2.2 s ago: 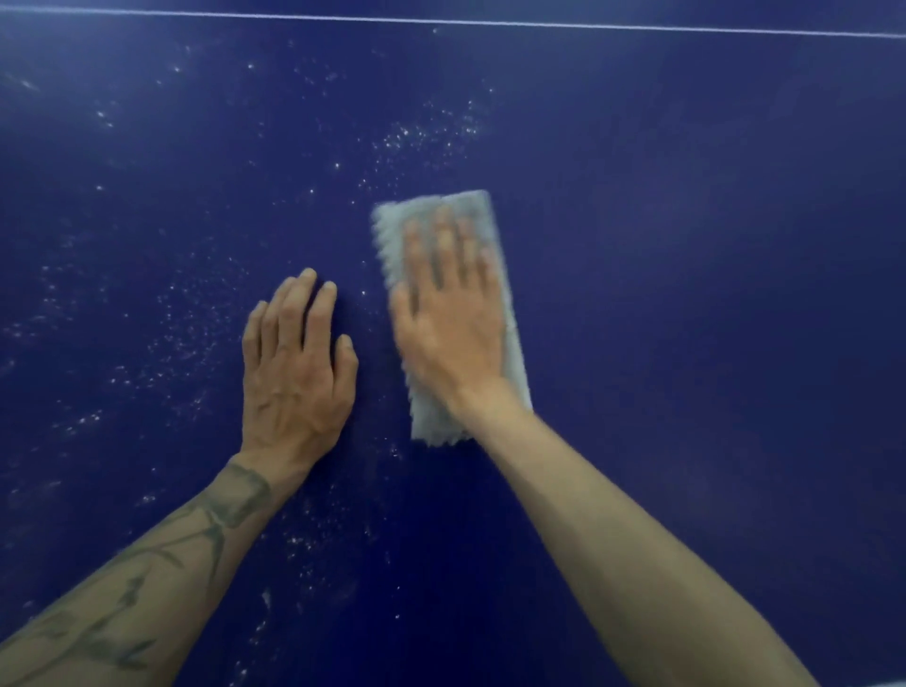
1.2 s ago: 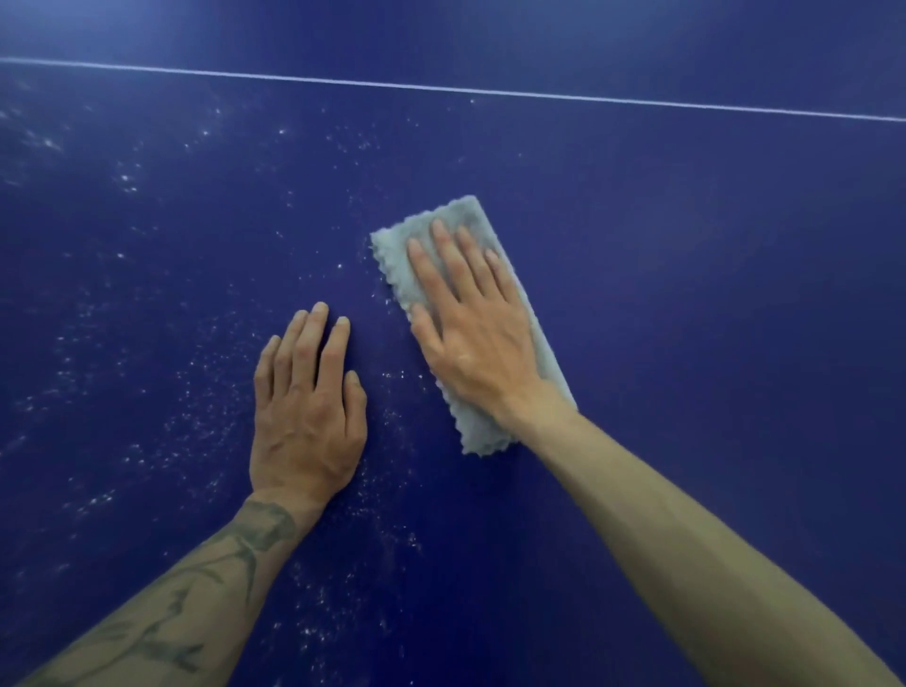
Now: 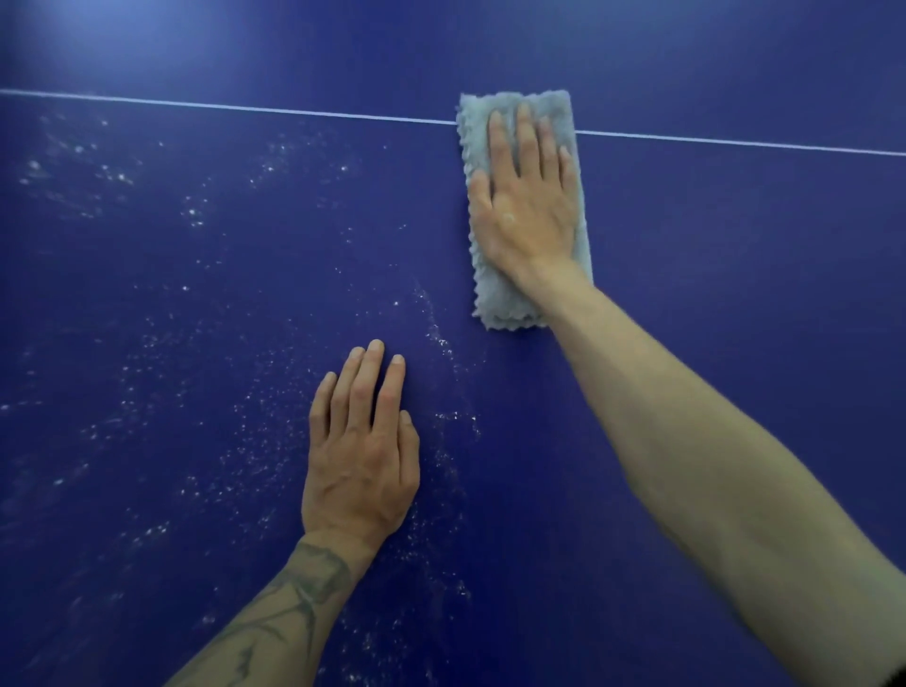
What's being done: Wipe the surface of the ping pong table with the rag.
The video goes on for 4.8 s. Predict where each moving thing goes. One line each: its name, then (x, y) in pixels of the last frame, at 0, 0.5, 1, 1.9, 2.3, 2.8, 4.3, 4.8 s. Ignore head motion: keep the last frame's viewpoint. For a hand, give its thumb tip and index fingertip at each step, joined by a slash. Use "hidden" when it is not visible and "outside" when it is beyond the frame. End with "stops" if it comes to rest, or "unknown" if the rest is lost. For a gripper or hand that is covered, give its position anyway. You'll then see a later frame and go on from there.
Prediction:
light blue folded rag: (524, 210) (526, 272) (464, 309) (449, 234) (455, 355) (506, 414) (518, 601) (516, 686)
left hand: (394, 411)/(385, 357) (397, 411)/(385, 359) (238, 370)/(215, 318) (241, 370)/(219, 315) (239, 369)/(216, 315) (241, 372)/(217, 318) (247, 555)/(236, 493) (249, 551)/(234, 495)
right hand: (483, 170)/(505, 107) (484, 232)/(510, 168) (423, 261)/(461, 202) (399, 195)/(420, 131) (407, 327)/(414, 258) (465, 373)/(486, 308) (487, 544)/(531, 482) (487, 632)/(529, 564)

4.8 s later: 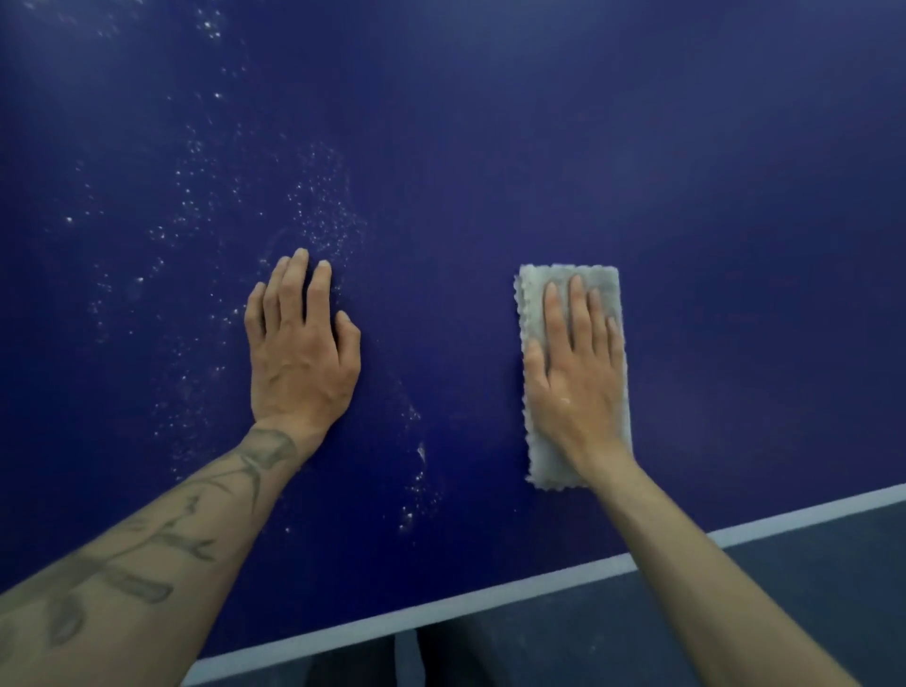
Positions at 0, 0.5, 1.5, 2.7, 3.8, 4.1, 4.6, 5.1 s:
light blue folded rag: (573, 375) (590, 408) (543, 472) (291, 499) (353, 387) (331, 285) (315, 243) (283, 185)
left hand: (333, 311)/(311, 264) (322, 437)/(302, 387) (326, 441)/(304, 391) (171, 403)/(154, 351) (168, 405)/(156, 349) (156, 385)/(142, 328) (161, 251)/(133, 198) (163, 249)/(138, 196)
right hand: (543, 340)/(567, 285) (562, 368)/(591, 313) (512, 430)/(548, 379) (255, 461)/(277, 397) (309, 355)/(318, 290) (286, 244)/(316, 181) (266, 205)/(285, 139) (231, 149)/(243, 80)

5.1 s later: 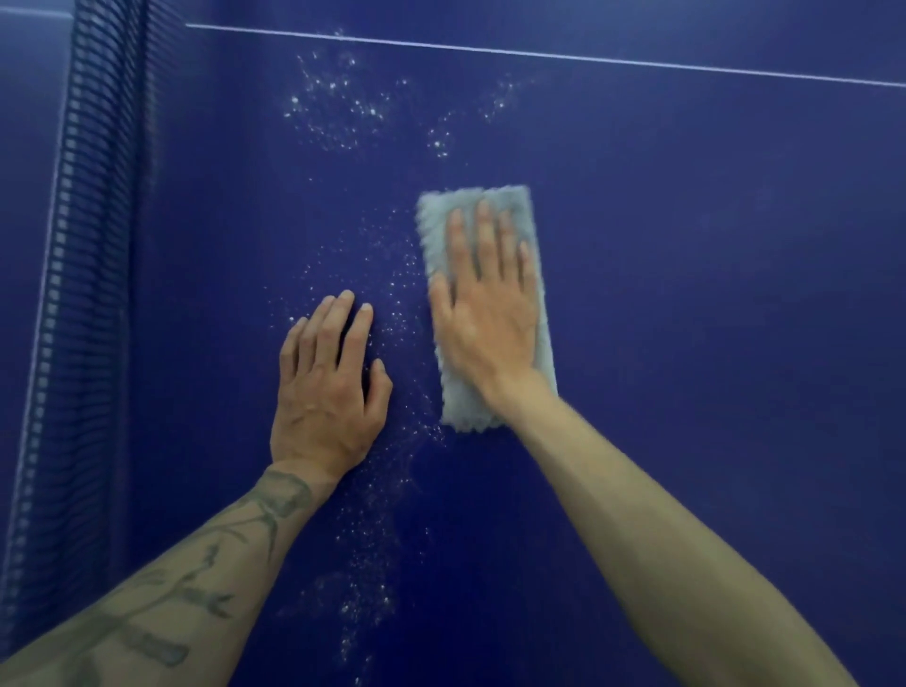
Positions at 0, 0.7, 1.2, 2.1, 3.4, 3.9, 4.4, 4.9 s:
light blue folded rag: (487, 307) (560, 230) (570, 165) (495, 245) (423, 457) (428, 538) (451, 596) (430, 646)
left hand: (369, 357)/(354, 304) (368, 358)/(353, 306) (370, 360)/(355, 307) (369, 358)/(354, 305) (267, 492)/(250, 442) stops
right hand: (448, 271)/(471, 208) (525, 189)/(556, 132) (535, 121)/(565, 65) (452, 215)/(462, 152) (380, 428)/(395, 361) (386, 508)/(398, 440) (413, 558)/(427, 492) (392, 605)/(415, 541)

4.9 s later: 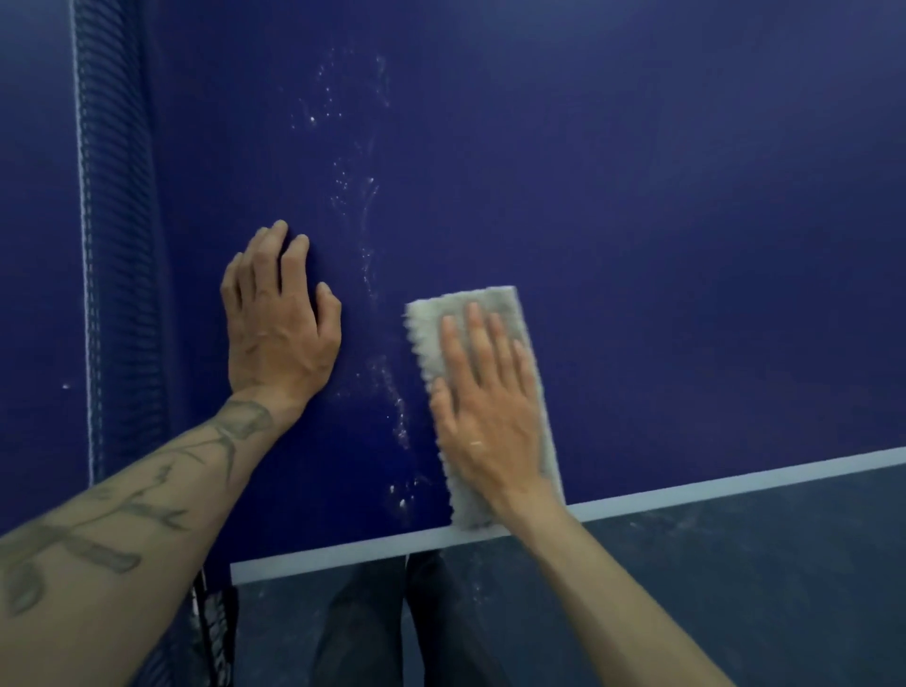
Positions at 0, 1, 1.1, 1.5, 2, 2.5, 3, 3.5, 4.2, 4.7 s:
light blue folded rag: (484, 407) (445, 343) (441, 307) (441, 250) (450, 147) (455, 70) outside outside outside outside
left hand: (315, 282)/(289, 240) (267, 242)/(252, 201) (264, 242)/(252, 201) (262, 244)/(251, 201) (262, 234)/(251, 193) (261, 98)/(234, 54) (261, 102)/(235, 60) (263, 105)/(237, 61) stops
right hand: (444, 380)/(460, 317) (414, 308)/(445, 253) (421, 267)/(460, 217) (409, 210)/(442, 154) (413, 102)/(443, 42) (417, 23)/outside outside outside outside outside

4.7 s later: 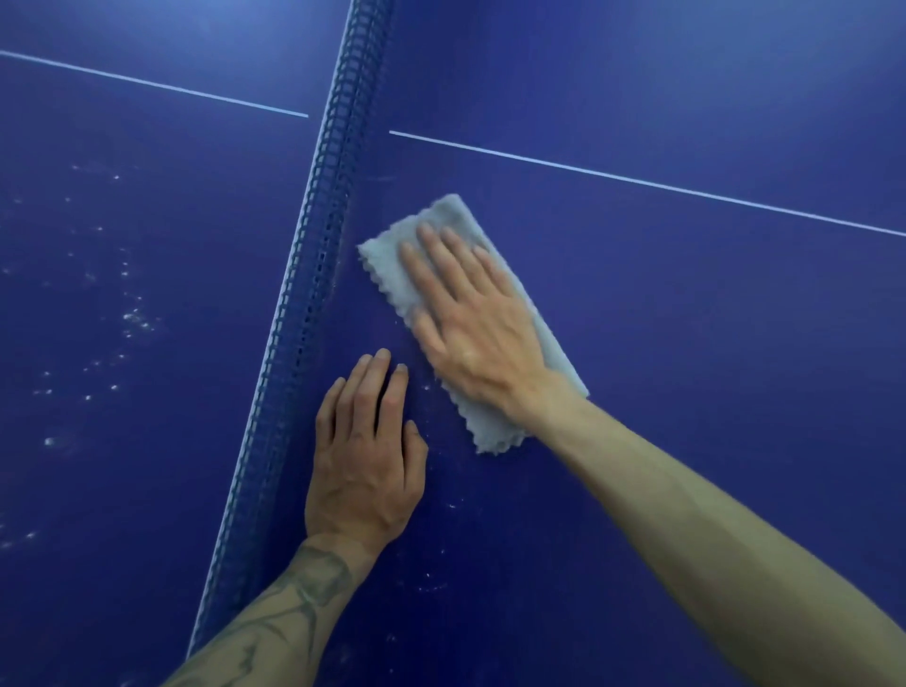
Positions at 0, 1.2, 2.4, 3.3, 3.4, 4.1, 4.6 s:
light blue folded rag: (471, 323) (450, 211) (430, 385) (419, 446) (432, 404) (467, 495) (426, 522)
left hand: (399, 420)/(387, 368) (402, 418)/(390, 366) (347, 527)/(335, 477) (347, 528)/(335, 480) (348, 528)/(339, 480) (327, 598)/(314, 546) (328, 598)/(317, 544)
right hand: (418, 303)/(415, 236) (387, 187)/(387, 127) (367, 390)/(334, 335) (359, 453)/(314, 407) (370, 400)/(339, 345) (419, 457)/(427, 385) (383, 479)/(398, 414)

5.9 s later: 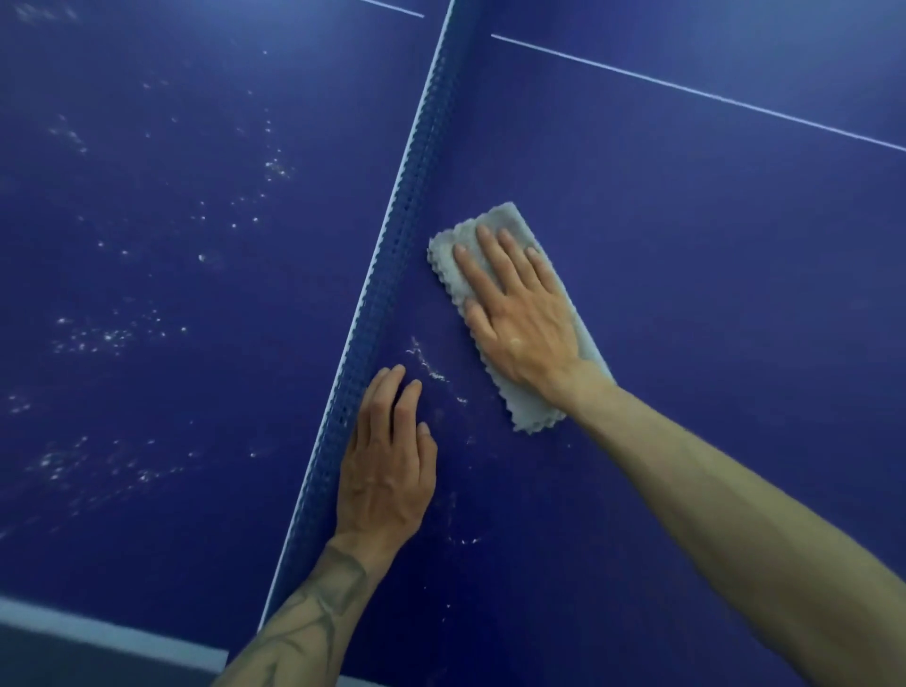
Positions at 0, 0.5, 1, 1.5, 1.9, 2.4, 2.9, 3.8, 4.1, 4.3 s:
light blue folded rag: (518, 316) (575, 389) (583, 418) (604, 446) (532, 514) (518, 357) (483, 388) (445, 476) (428, 573) (431, 556)
left hand: (412, 421)/(404, 381) (394, 456)/(385, 414) (393, 456)/(384, 414) (394, 456)/(387, 414) (391, 459)/(385, 416) (388, 458)/(383, 414) (387, 487)/(379, 444) (336, 585)/(327, 536) (326, 621)/(324, 571) (324, 634)/(324, 600)
right hand: (472, 294)/(469, 237) (548, 346)/(579, 292) (562, 377)/(601, 330) (584, 400)/(628, 355) (507, 464)/(541, 412) (477, 322)/(491, 265) (424, 389)/(403, 334) (399, 450)/(408, 388) (366, 561)/(356, 499) (378, 528)/(396, 461)

